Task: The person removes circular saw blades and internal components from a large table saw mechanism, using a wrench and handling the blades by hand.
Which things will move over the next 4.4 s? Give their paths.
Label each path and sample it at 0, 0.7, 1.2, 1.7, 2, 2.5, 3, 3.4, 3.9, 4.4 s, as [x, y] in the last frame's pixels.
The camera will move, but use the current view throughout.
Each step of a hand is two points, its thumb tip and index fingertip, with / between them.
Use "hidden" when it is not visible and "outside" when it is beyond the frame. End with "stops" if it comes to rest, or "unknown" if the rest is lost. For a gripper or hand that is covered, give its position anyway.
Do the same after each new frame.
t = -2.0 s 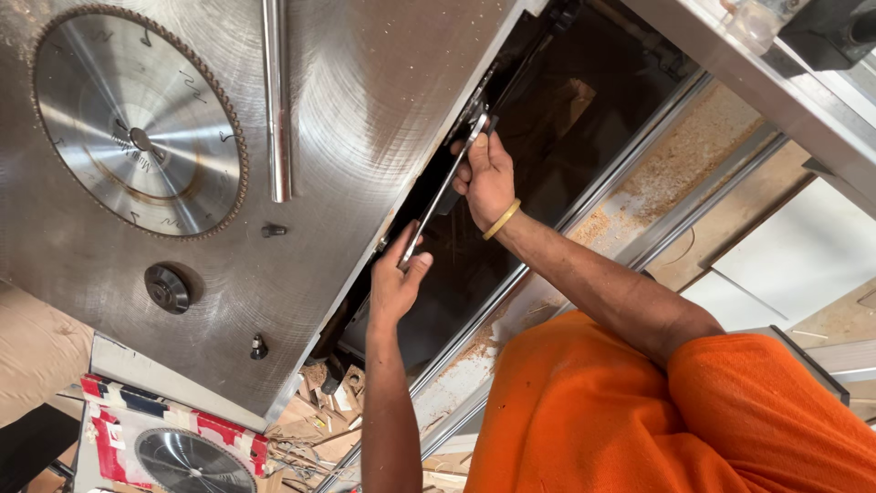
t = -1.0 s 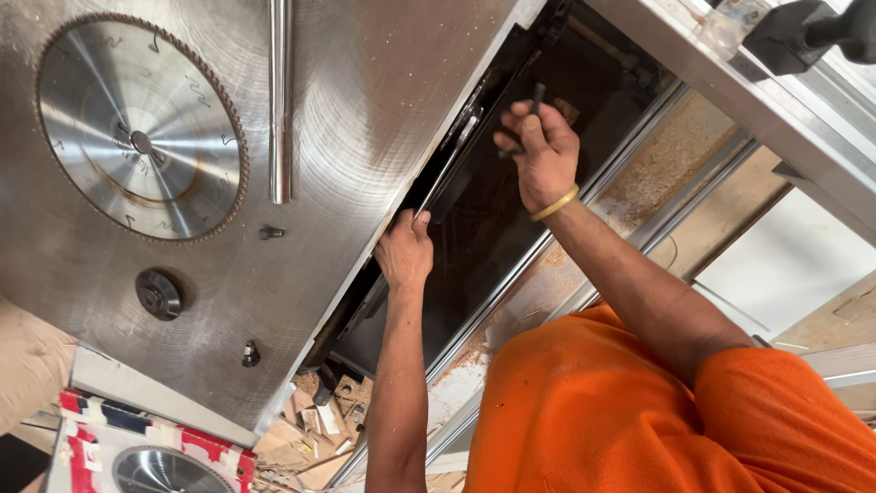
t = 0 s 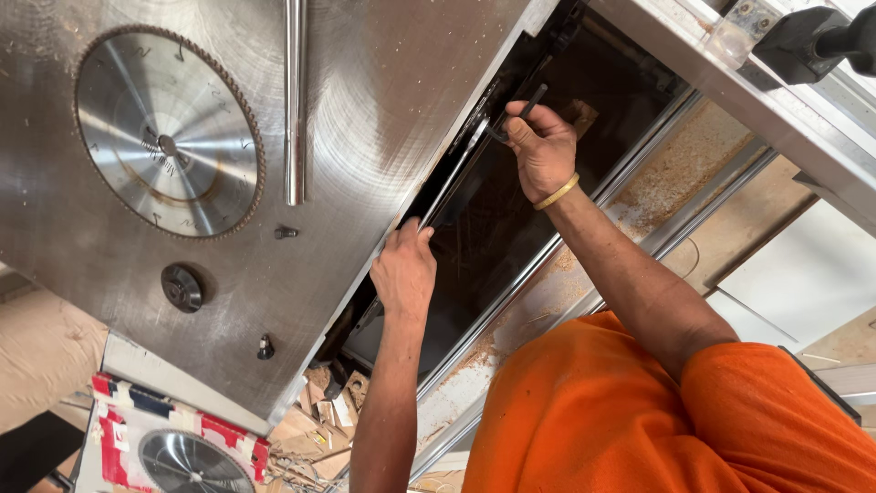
silver open-end wrench: [446, 186] [445, 191] [452, 189] [458, 188] [460, 186] [455, 189] [456, 189] [459, 187] [463, 185] [464, 178]
black hex key: [526, 112] [521, 114] [513, 132] [507, 142] [511, 132] [519, 135] [524, 129] [521, 137] [528, 136] [530, 147]
left hand: [431, 231]/[414, 225] [429, 229]/[415, 225] [437, 224]/[424, 220] [443, 220]/[430, 214] [442, 217]/[430, 214] [441, 218]/[431, 215] [443, 217]/[432, 215] [443, 217]/[433, 216] stops
right hand: [510, 119]/[511, 108] [502, 129]/[506, 112] [500, 144]/[500, 134] [492, 152]/[492, 144] [499, 143]/[496, 136] [489, 149]/[490, 142] [472, 152]/[495, 115] [500, 152]/[498, 120] [508, 146]/[505, 135] [522, 152]/[518, 150]

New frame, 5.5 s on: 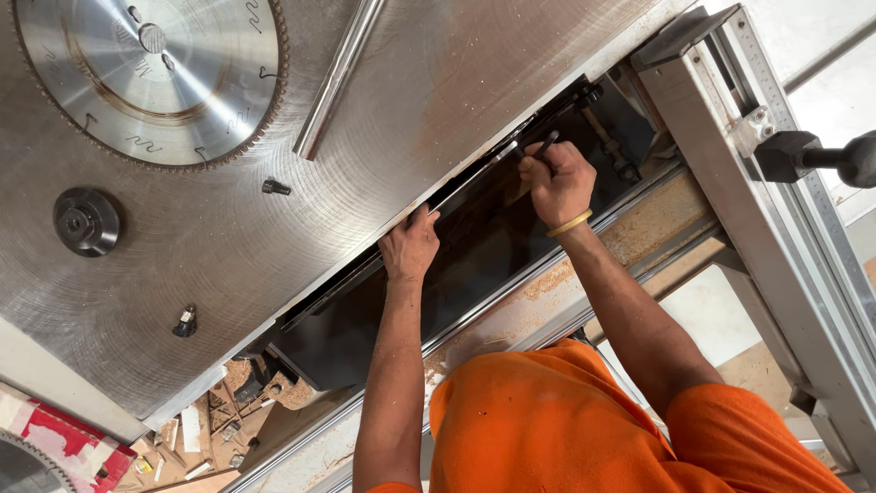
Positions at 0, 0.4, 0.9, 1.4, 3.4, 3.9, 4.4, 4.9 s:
long steel pipe: [338, 78] [338, 78] [338, 78] [338, 78] hidden [689, 74] [701, 98] [698, 110]

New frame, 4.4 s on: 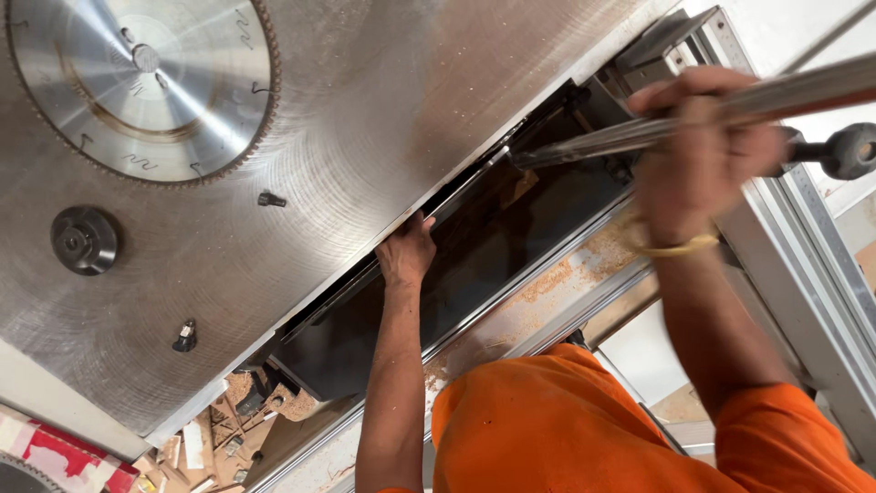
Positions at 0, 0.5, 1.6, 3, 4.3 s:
silver open-end wrench: [453, 196] [451, 192] [461, 176] [435, 181] [448, 185]
black hex key: [512, 157] [506, 157] [517, 146] [476, 165] [486, 168]
long steel pipe: [684, 123] [685, 131] [613, 216] [382, 5] [382, 5]
left hand: [429, 216]/[416, 214] [426, 215]/[415, 218] [436, 199]/[425, 189] [416, 203]/[405, 206] [428, 206]/[417, 206]
right hand: [709, 93]/[696, 87] [871, 120]/[784, 138] [620, 227]/[642, 239] [532, 131]/[517, 146] [527, 160]/[532, 138]

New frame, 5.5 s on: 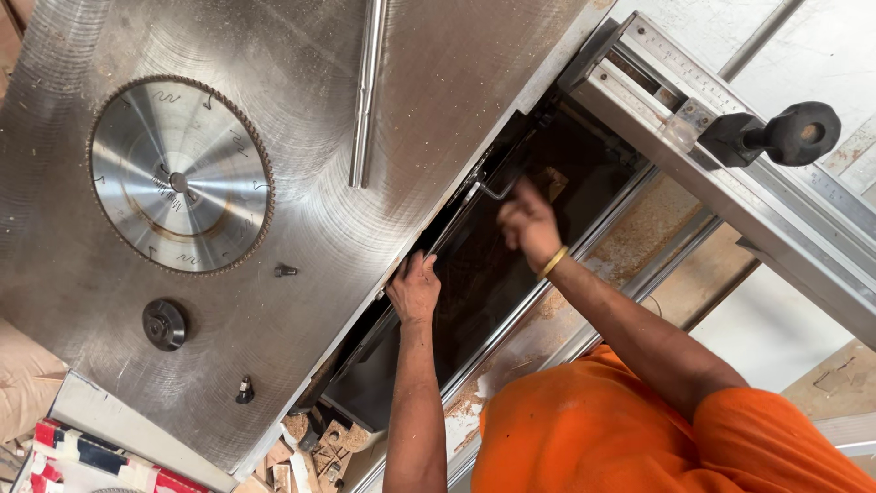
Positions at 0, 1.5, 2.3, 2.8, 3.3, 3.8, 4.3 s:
silver open-end wrench: [445, 231] [440, 239] [337, 368] [264, 323] [219, 302] [227, 275] [227, 275]
black hex key: [498, 193] [493, 190] [475, 207] [495, 198] [499, 210] [517, 179] [525, 165]
left hand: [432, 253]/[423, 256] [427, 269]/[420, 265] [370, 392]/[377, 389] [291, 349]/[282, 348] [257, 317]/[243, 324] [477, 193]/[480, 189] [482, 173]/[488, 174]
right hand: [503, 222]/[504, 184] [494, 192]/[500, 185] [481, 211]/[484, 204] [486, 202]/[491, 196] [493, 213]/[500, 205] [490, 194]/[500, 194] [499, 184]/[510, 181]

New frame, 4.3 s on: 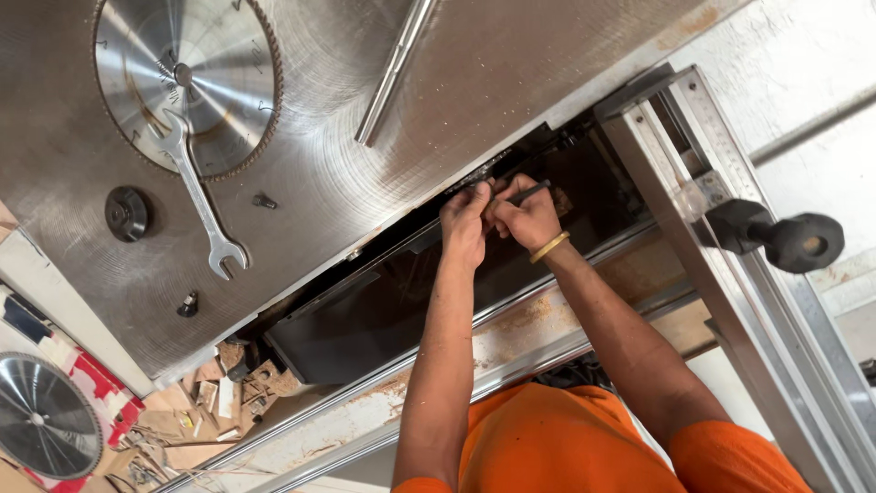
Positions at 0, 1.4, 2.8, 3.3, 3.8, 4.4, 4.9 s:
black hex key: [526, 193] [469, 228] hidden hidden hidden hidden hidden
small black flange washer: hidden hidden hidden hidden [475, 191] [304, 160] [321, 151]
small circular saw blade: hidden hidden hidden [474, 182] [474, 182] [467, 162] [468, 166]
left hand: [483, 183]/[490, 184] [462, 192]/[471, 187] [472, 197]/[484, 191] [469, 192]/[482, 185] [462, 197]/[476, 186] [324, 170]/[301, 129] [459, 185]/[439, 178]
right hand: [494, 202]/[505, 203] [486, 235]/[482, 223] [477, 248]/[480, 245] [498, 345]/[498, 340] [517, 240]/[519, 230] [495, 152]/[497, 126] [486, 151]/[481, 139]

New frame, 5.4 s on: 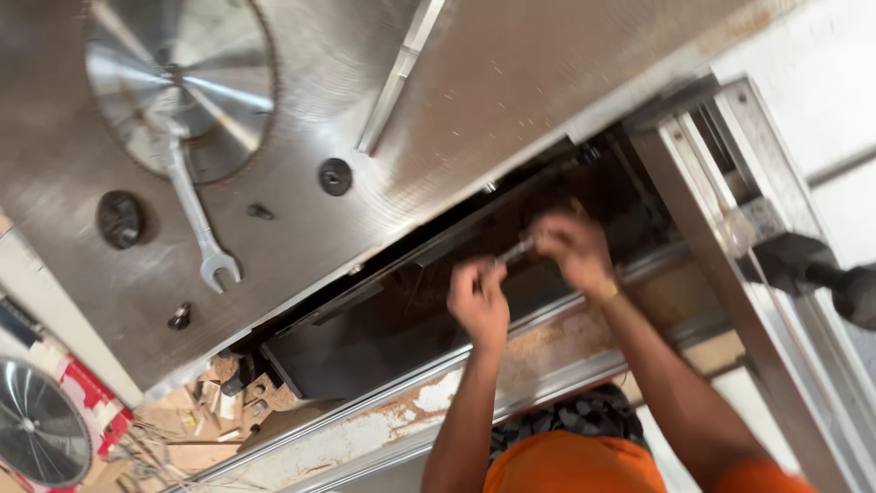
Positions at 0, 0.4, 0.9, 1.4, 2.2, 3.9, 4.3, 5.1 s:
black hex key: hidden hidden hidden hidden hidden hidden [581, 377] outside
small circular saw blade: [511, 255] [345, 214] [337, 197] [330, 249] hidden hidden hidden hidden
left hand: [495, 264]/[487, 267] [334, 242]/[331, 250] [323, 221]/[311, 229] [396, 373]/[381, 378] [420, 412]/[412, 398] unknown
right hand: [539, 244]/[536, 236] [499, 277]/[500, 239] outside/[631, 479] outside [549, 400]/[549, 384] [525, 372]/[527, 355] [564, 391]/[569, 381] outside/[594, 490]

